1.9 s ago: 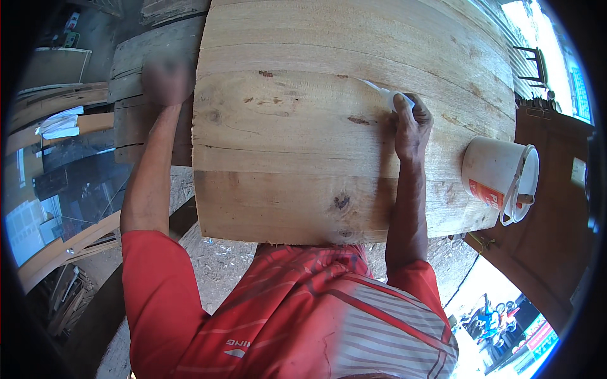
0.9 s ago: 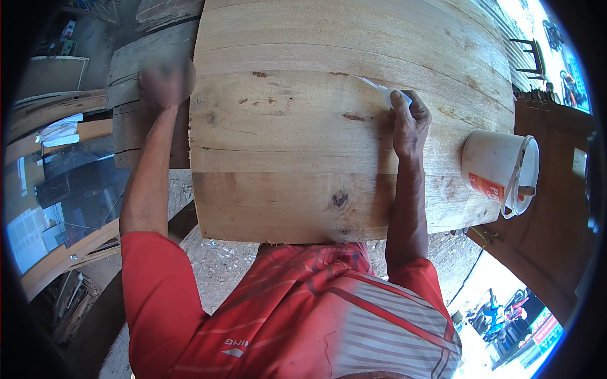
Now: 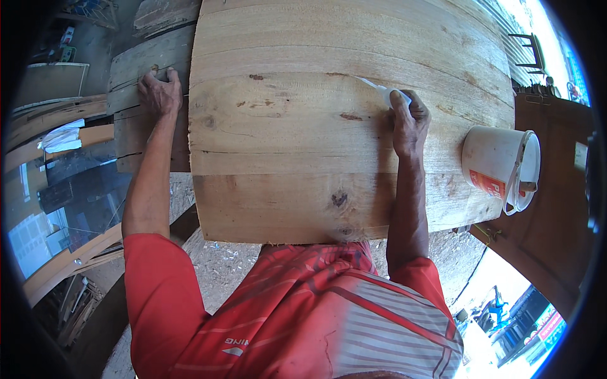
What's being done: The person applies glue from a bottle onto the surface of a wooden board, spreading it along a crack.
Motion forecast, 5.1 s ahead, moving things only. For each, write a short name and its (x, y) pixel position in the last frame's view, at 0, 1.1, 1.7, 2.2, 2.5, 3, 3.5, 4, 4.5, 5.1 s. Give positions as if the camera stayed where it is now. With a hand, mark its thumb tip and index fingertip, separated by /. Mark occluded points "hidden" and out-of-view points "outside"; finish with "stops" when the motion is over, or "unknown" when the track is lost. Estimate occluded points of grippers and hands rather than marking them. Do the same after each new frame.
small white glue bottle with long nozzle: (395, 97) (402, 99) (404, 99) (407, 99) (405, 100) (405, 100) (407, 102) (411, 105) stops
right hand: (395, 92)/(388, 96) (404, 95)/(396, 100) (409, 95)/(401, 99) (411, 96)/(404, 96) (409, 94)/(402, 98) (410, 95)/(403, 100) (410, 98)/(403, 102) (413, 100)/(407, 103) stops

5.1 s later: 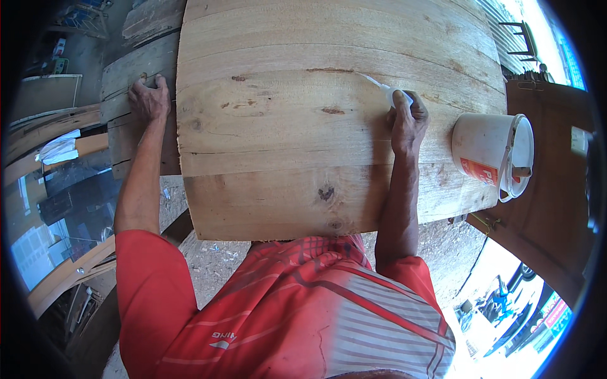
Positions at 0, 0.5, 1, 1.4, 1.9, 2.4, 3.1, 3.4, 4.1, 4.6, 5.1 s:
small white glue bottle with long nozzle: (396, 97) (397, 97) (397, 97) (403, 98) (402, 98) (405, 100) stops
right hand: (398, 91)/(392, 96) (400, 92)/(393, 97) (398, 92)/(392, 95) (405, 94)/(398, 98) (403, 94)/(397, 97) (406, 95)/(399, 98) stops

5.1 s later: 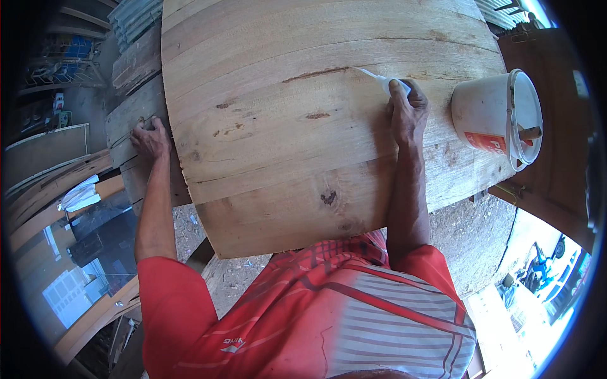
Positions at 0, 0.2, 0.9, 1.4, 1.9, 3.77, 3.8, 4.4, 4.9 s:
small white glue bottle with long nozzle: (394, 86) (395, 87) (397, 87) (400, 87) (400, 87) (405, 88) (405, 88) (408, 88) (411, 88)
right hand: (394, 81)/(389, 84) (395, 81)/(390, 84) (398, 82)/(392, 85) (400, 82)/(395, 85) (400, 81)/(395, 83) (405, 82)/(400, 85) (405, 82)/(400, 85) (408, 83)/(403, 86) (413, 82)/(407, 83)

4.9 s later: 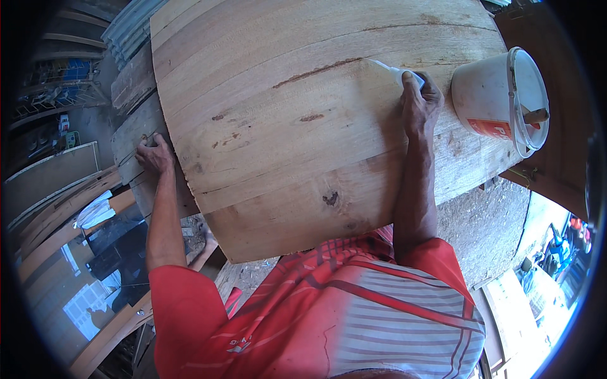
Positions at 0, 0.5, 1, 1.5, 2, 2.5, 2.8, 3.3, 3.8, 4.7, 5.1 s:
small white glue bottle with long nozzle: (406, 78) (409, 78) (409, 77) (400, 74) (287, 89) (262, 96) (255, 101) (260, 99) stops
right hand: (407, 72)/(402, 73) (409, 72)/(404, 74) (414, 74)/(408, 75) (406, 70)/(397, 71) (283, 85)/(288, 89) (256, 94)/(263, 99) (250, 99)/(258, 102) (256, 94)/(263, 99) stops

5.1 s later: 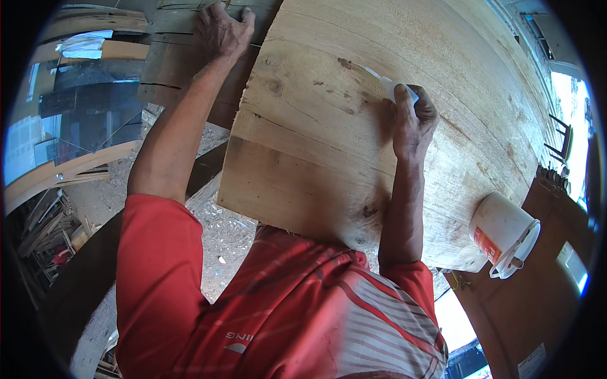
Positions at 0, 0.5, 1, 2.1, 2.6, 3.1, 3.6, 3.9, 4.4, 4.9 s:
small white glue bottle with long nozzle: (396, 92) (402, 96) (403, 99) (409, 103) (412, 107) (412, 106) (415, 109) (415, 109) (416, 111) (420, 113)
right hand: (401, 86)/(393, 93) (406, 91)/(397, 97) (408, 93)/(399, 99) (412, 98)/(404, 100) (418, 101)/(409, 103) (417, 101)/(408, 102) (420, 105)/(411, 106) (420, 104)/(412, 105) (422, 107)/(413, 108) (424, 110)/(414, 110)

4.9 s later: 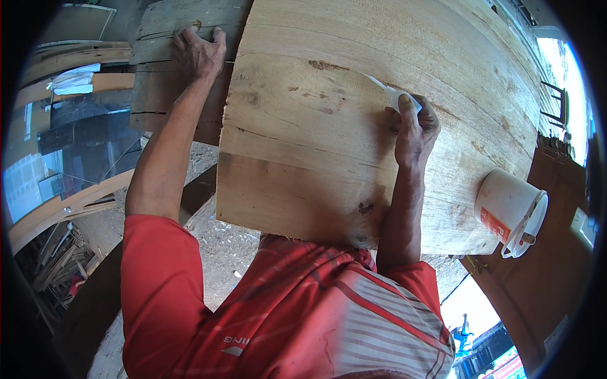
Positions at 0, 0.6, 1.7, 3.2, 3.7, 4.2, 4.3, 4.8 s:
small white glue bottle with long nozzle: (401, 100) (398, 99) (402, 101) (408, 105) (412, 108) (414, 110) stops
right hand: (404, 97)/(395, 99) (401, 95)/(393, 98) (407, 96)/(398, 99) (413, 101)/(405, 102) (417, 102)/(408, 103) (419, 104)/(411, 104) (418, 104)/(410, 104) (423, 105)/(414, 105)

